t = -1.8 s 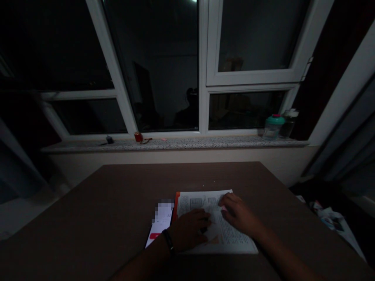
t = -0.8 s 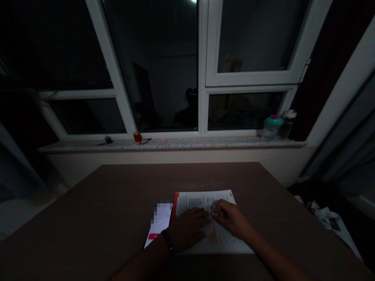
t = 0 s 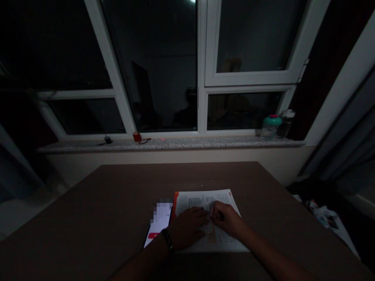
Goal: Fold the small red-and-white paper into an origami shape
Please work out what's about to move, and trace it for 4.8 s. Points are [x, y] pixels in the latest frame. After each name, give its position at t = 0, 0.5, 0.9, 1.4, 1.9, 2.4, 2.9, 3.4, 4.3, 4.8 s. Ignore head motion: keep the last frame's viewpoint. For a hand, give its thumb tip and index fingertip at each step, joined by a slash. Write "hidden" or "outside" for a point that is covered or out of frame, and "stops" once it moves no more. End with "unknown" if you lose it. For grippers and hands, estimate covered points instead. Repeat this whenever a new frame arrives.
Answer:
small pink-and-white creasing tool: [213, 214] [213, 221] [213, 214] [213, 211] [212, 220] [213, 209] [212, 210] [218, 199] [214, 205] [212, 211]
right hand: [215, 218]/[217, 219] [216, 229]/[220, 229] [213, 218]/[217, 220] [215, 218]/[217, 219] [216, 227]/[217, 227] [216, 212]/[217, 215] [216, 215]/[218, 218] [220, 204]/[220, 207] [217, 209]/[218, 212] [216, 215]/[218, 218]

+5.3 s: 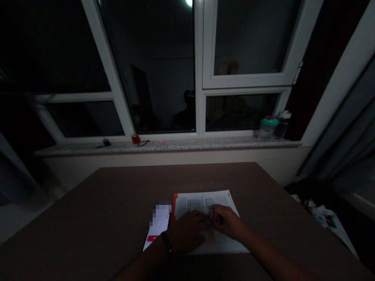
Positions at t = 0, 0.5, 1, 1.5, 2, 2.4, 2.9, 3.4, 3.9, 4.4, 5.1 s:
small pink-and-white creasing tool: [211, 215] [215, 205] [213, 213] [214, 211] [214, 208] [213, 211] [213, 214] stops
left hand: [205, 242]/[213, 231] [206, 243]/[213, 226] [208, 242]/[214, 226] [208, 244]/[212, 227] [206, 243]/[212, 228] [207, 243]/[211, 229] [206, 243]/[213, 225] [208, 245]/[213, 226] [210, 251]/[214, 230] [209, 245]/[212, 229] [210, 243]/[214, 227]
right hand: [217, 223]/[216, 224] [217, 208]/[219, 211] [215, 220]/[219, 221] [215, 217]/[219, 219] [216, 214]/[218, 215] [215, 218]/[217, 218] [214, 218]/[216, 218] stops

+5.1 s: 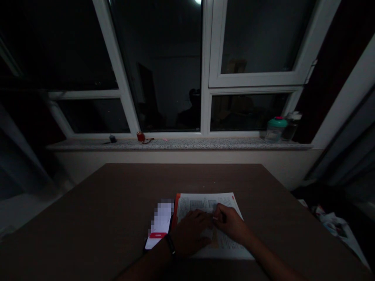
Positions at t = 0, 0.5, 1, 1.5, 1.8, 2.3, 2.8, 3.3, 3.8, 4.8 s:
small pink-and-white creasing tool: [215, 216] [215, 211] [214, 215] [214, 216] [215, 215] [216, 214] [217, 211] [218, 207] [220, 204] hidden
left hand: [211, 243]/[216, 228] [210, 244]/[214, 230] [202, 234]/[214, 221] [201, 232]/[213, 220] [200, 229]/[213, 215] [203, 235]/[214, 225] [205, 237]/[215, 228] [208, 242]/[215, 232] [203, 239]/[214, 234] [202, 237]/[209, 228]
right hand: [215, 221]/[217, 220] [215, 215]/[218, 216] [216, 219]/[219, 221] [216, 222]/[218, 223] [216, 236]/[217, 236] [217, 218]/[219, 220] [218, 213]/[217, 216] [218, 210]/[219, 215] [220, 207]/[221, 209] [222, 224]/[214, 222]

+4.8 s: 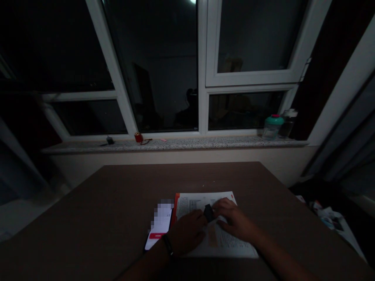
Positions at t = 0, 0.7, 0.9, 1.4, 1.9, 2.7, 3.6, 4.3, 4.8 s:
left hand: [202, 236]/[209, 227] [207, 236]/[213, 228] [206, 234]/[213, 226] [204, 231]/[210, 218] [206, 238]/[210, 233] [208, 246]/[210, 235] [206, 247]/[212, 235] [206, 247]/[210, 227] [207, 248]/[214, 231]
right hand: [222, 222]/[214, 220] [216, 214]/[212, 210] [216, 211]/[213, 209] [217, 218]/[208, 214] [216, 221]/[207, 212] [216, 223]/[207, 211] [214, 217]/[208, 213] [213, 224]/[208, 211] [216, 220]/[208, 213]

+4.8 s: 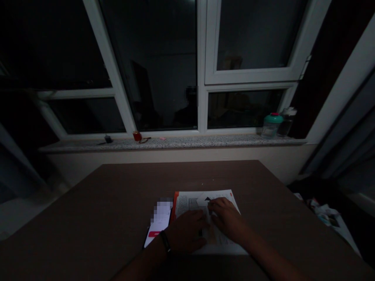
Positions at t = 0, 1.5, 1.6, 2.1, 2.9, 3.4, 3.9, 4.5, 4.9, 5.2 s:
small pink-and-white creasing tool: hidden hidden hidden hidden [218, 203] [215, 206] [214, 209] [215, 207] [214, 208] [213, 212]
left hand: [206, 245]/[213, 229] [208, 247]/[214, 228] [208, 248]/[215, 225] [210, 247]/[213, 224] [207, 243]/[208, 235] [206, 241]/[208, 235] [207, 241]/[209, 235] [206, 244]/[212, 231] [209, 246]/[214, 228] [208, 249]/[214, 228]
right hand: [215, 218]/[207, 211] [214, 218]/[206, 212] [214, 219]/[206, 212] [216, 216]/[207, 207] [218, 208]/[220, 211] [219, 208]/[220, 212] [216, 211]/[218, 214] [216, 209]/[218, 212] [215, 214]/[218, 216] [215, 220]/[217, 220]

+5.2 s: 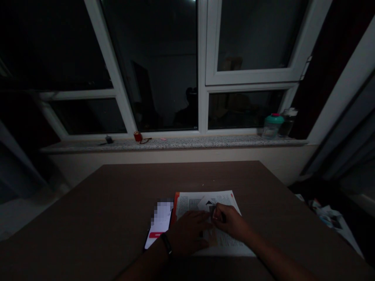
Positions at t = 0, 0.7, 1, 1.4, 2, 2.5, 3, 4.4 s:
small pink-and-white creasing tool: [214, 213] [214, 213] [216, 207] [214, 211] [215, 209] [215, 210] [213, 220] [217, 205]
left hand: [209, 250]/[215, 228] [208, 253]/[215, 231] [209, 245]/[212, 216] [209, 244]/[212, 215] [210, 247]/[213, 216] [210, 247]/[213, 216] [210, 240]/[213, 228] [210, 238]/[211, 234]
right hand: [215, 220]/[218, 221] [216, 219]/[219, 220] [216, 213]/[219, 215] [214, 218]/[218, 219] [216, 217]/[219, 217] [216, 216]/[219, 218] [217, 223]/[218, 223] [220, 210]/[220, 214]

